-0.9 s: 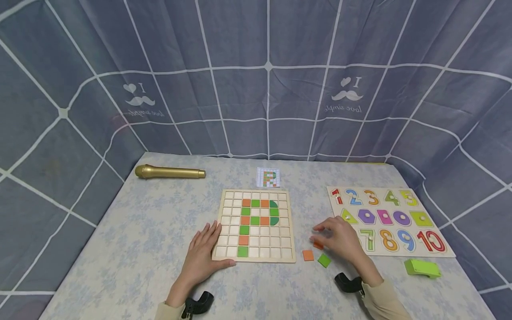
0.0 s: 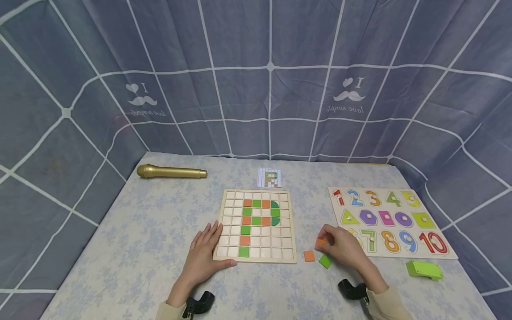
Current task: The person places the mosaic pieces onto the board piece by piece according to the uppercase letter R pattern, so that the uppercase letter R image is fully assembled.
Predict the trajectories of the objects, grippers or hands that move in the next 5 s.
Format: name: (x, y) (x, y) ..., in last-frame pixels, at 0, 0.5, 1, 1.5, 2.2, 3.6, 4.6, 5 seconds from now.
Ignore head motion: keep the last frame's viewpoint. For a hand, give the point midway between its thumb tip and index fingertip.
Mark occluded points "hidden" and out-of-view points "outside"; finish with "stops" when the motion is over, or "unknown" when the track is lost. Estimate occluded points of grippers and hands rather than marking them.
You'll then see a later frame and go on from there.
orange square tile: (321, 244) (304, 238) (262, 232) (256, 231) stops
right hand: (315, 245) (298, 238) (258, 233) (252, 230) (253, 231) (312, 242) (320, 266) (321, 266)

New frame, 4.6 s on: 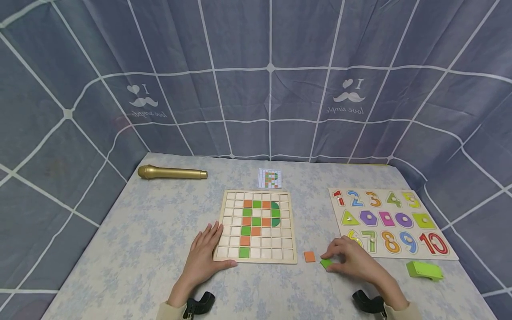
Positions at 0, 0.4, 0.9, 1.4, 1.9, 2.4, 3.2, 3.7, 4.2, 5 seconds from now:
green square tile: (326, 262) (327, 262) (329, 263) (306, 247) (271, 237) (266, 242) stops
right hand: (321, 266) (322, 267) (323, 268) (303, 251) (269, 238) (263, 241) (266, 242) (272, 243) (293, 243) (300, 255)

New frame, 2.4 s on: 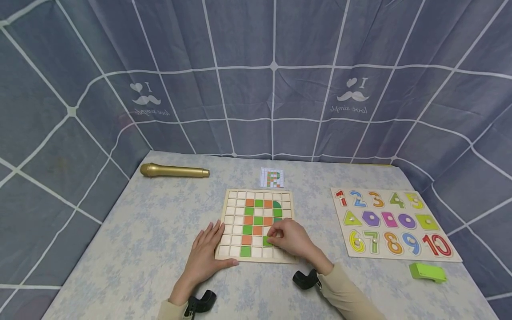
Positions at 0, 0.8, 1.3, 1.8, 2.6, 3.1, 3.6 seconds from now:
right hand: (265, 240) (267, 242) (273, 243) (294, 243) (302, 255) (305, 258) (305, 257)

